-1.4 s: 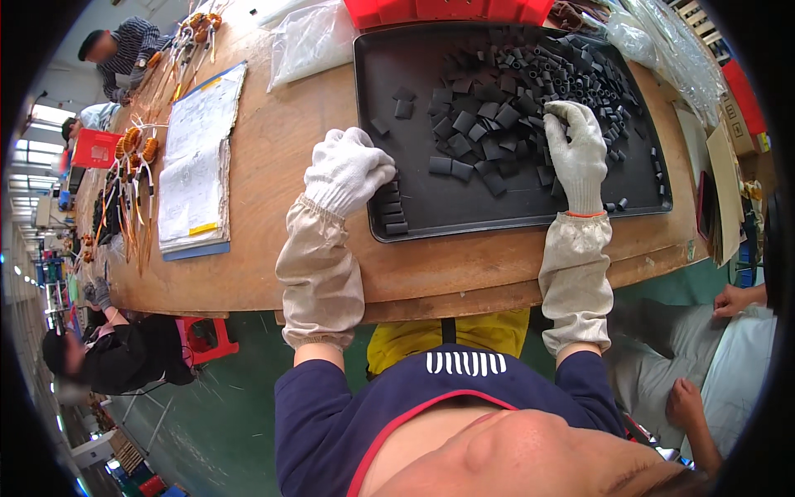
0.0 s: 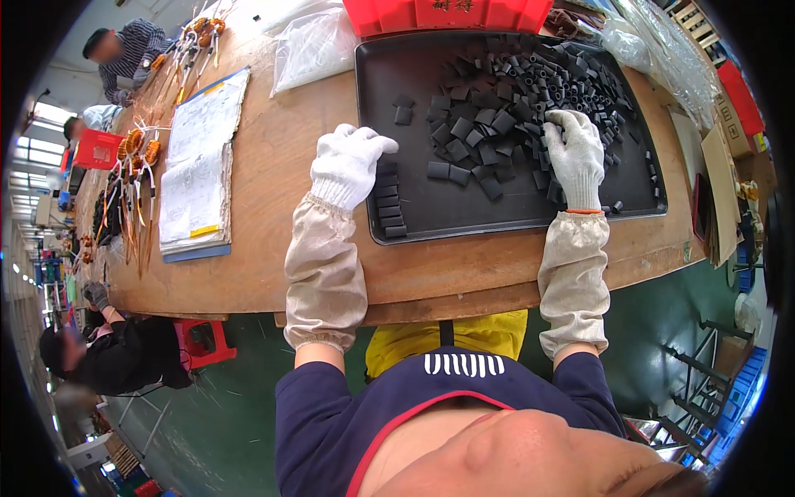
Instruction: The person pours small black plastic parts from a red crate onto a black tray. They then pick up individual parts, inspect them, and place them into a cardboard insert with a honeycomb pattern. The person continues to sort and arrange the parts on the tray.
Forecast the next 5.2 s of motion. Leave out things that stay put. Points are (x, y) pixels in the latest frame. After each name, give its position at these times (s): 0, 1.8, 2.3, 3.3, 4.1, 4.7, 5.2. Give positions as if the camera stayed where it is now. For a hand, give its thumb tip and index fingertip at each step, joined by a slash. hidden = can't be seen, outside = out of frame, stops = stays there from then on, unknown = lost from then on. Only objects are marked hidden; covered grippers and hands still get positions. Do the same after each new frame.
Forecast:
flat black plastic sleeve: (439, 170) (458, 164) (451, 160) (383, 156) hidden hidden hidden
small black plastic tube: hidden (547, 118) (466, 154) hidden hidden hidden hidden
flat black plastic sleeve: (460, 175) (460, 175) (460, 175) (460, 175) (461, 185) (457, 187) (459, 159)
small black plastic tube: hidden hidden hidden hidden hidden (540, 131) (468, 153)
left hand: (371, 155)/(391, 151) (445, 176)/(449, 154) (446, 173)/(448, 126) (380, 161)/(387, 143) (451, 195)/(460, 174) (451, 196)/(447, 181) (445, 162)/(447, 154)
right hand: (549, 124)/(551, 116) (537, 125)/(545, 113) (473, 163)/(468, 147) (473, 158)/(474, 134) (555, 136)/(560, 126) (539, 136)/(544, 126) (473, 163)/(470, 149)

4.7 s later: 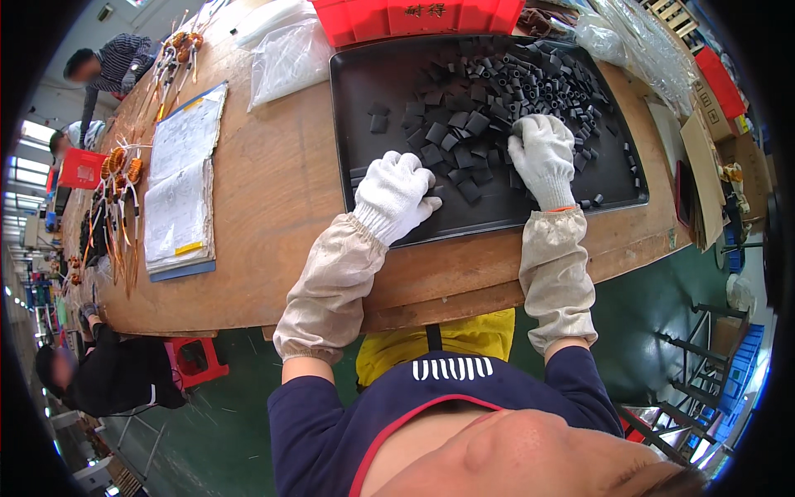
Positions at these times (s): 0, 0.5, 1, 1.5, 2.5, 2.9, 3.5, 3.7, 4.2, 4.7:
flat black plastic sleeve: (435, 191) (434, 163) (442, 171) (442, 169) (441, 168) (442, 173) (360, 159) stops
small black plastic tube: (515, 130) (444, 157) (448, 158) (452, 158) hidden hidden hidden hidden hidden hidden
left hand: (430, 201)/(425, 186) (422, 167)/(423, 159) (436, 179)/(435, 162) (438, 183)/(433, 163) (432, 180)/(434, 167) (430, 178)/(434, 169) (359, 160)/(354, 151) (348, 163)/(355, 151) (343, 123)/(333, 116) (351, 121)/(344, 129)
right hand: (514, 136)/(520, 125) (449, 166)/(445, 153) (458, 172)/(442, 159) (457, 167)/(454, 143) (452, 172)/(445, 153) (450, 180)/(448, 165) (452, 160)/(455, 130) (459, 154)/(460, 132) (497, 130)/(496, 122) (493, 117)/(494, 111)

